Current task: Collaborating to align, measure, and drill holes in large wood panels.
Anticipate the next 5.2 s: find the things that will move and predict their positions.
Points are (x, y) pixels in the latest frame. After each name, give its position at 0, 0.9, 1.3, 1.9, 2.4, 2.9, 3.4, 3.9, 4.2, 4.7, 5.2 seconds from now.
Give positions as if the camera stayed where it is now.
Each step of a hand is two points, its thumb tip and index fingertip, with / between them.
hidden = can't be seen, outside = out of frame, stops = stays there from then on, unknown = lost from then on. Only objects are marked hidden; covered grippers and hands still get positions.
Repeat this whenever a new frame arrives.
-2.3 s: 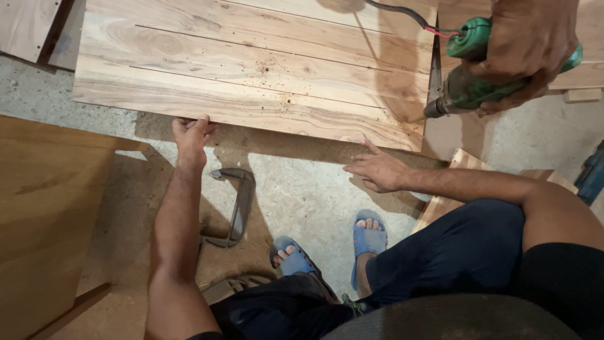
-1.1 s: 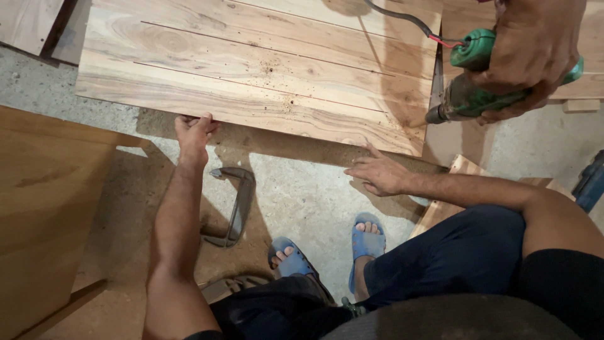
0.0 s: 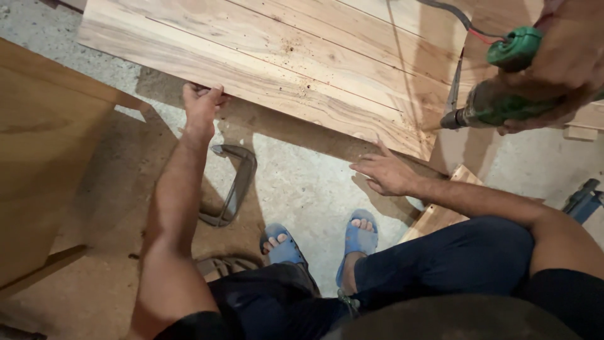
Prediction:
left hand: (219, 84)/(205, 80) (214, 87)/(201, 82) (213, 89)/(201, 86) (213, 90)/(200, 88) (213, 92)/(199, 89) (213, 92)/(199, 90) (214, 90)/(205, 95) (197, 77)/(196, 91) (197, 81)/(197, 90) (186, 77)/(187, 85) (178, 84)/(191, 87)
right hand: (370, 182)/(351, 166) (368, 185)/(349, 170) (368, 185)/(349, 170) (369, 184)/(350, 170) (368, 184)/(350, 171) (367, 185)/(350, 171) (360, 181)/(346, 168) (402, 113)/(424, 78) (362, 197)/(352, 168) (383, 82)/(399, 45) (278, 120)/(265, 94)

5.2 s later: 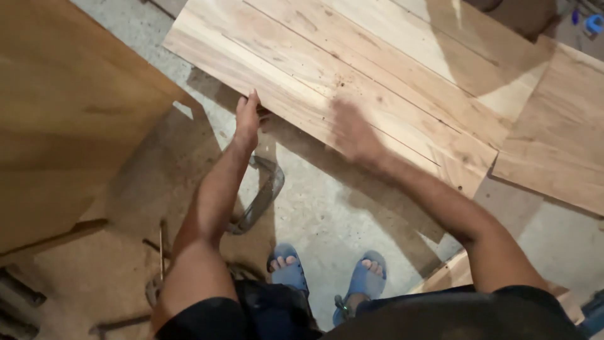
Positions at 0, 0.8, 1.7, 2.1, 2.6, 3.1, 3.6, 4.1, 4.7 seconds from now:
large grooved light wood panel: (354, 64) (367, 66) (356, 63) (356, 72) (386, 71) (390, 72) (397, 61) (400, 71) (405, 77)
left hand: (253, 91)/(260, 96) (227, 83)/(247, 89) (213, 81)/(240, 91) (244, 94)/(253, 103) (307, 115)/(298, 120) (320, 132)/(306, 131) (308, 103)/(301, 107) (305, 144)/(291, 140) (282, 164)/(282, 158)
right hand: (334, 138)/(329, 113) (367, 72)/(389, 43) (244, 174)/(239, 130) (354, 204)/(336, 183) (409, 187)/(394, 153) (403, 192)/(404, 157) (417, 191)/(423, 150) (421, 180)/(411, 154) (418, 183)/(408, 159)

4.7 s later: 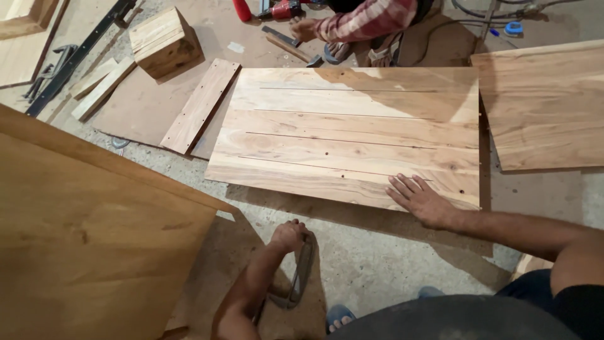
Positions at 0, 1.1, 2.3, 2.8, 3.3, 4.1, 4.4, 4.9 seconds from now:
left hand: (305, 237)/(304, 233) (299, 229)/(300, 231) (291, 244)/(286, 228) (291, 245)/(286, 230) (293, 244)/(286, 226) (292, 245)/(288, 228) (292, 214)/(287, 216) (283, 193)/(284, 198)
right hand: (414, 206)/(387, 188) (425, 200)/(394, 183) (415, 201)/(390, 184) (417, 202)/(391, 185) (419, 202)/(393, 185) (418, 203)/(394, 186) (417, 203)/(395, 187) (417, 209)/(389, 191)

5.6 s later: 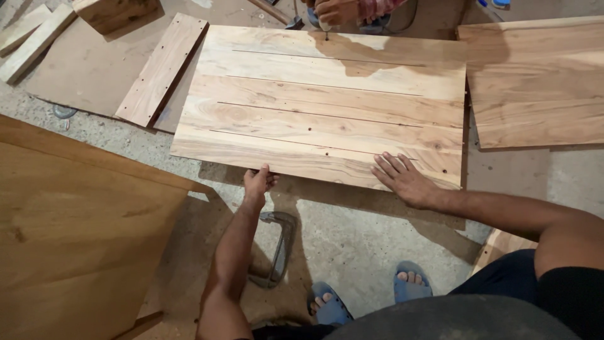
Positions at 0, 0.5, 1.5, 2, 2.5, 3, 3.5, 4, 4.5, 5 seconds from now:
left hand: (266, 164)/(268, 166) (265, 165)/(265, 167) (267, 167)/(268, 168) (266, 166)/(268, 168) (266, 167)/(268, 168) (266, 168)/(268, 170) (266, 167)/(265, 170) (256, 165)/(252, 164) (258, 163)/(253, 163) (258, 169)/(253, 171)

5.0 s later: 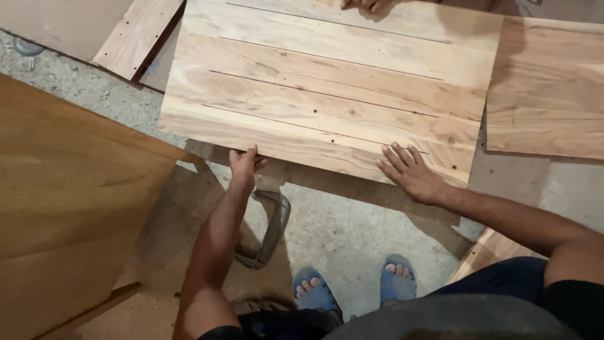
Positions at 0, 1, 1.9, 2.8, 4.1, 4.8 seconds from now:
left hand: (253, 144)/(247, 145) (269, 153)/(262, 165) (262, 152)/(262, 164) (264, 153)/(261, 160) (265, 157)/(258, 162) (280, 186)/(268, 174)
right hand: (408, 181)/(379, 161) (388, 191)/(367, 182) (389, 193)/(368, 183) (387, 192)/(367, 183) (386, 191)/(366, 183) (388, 194)/(368, 188)

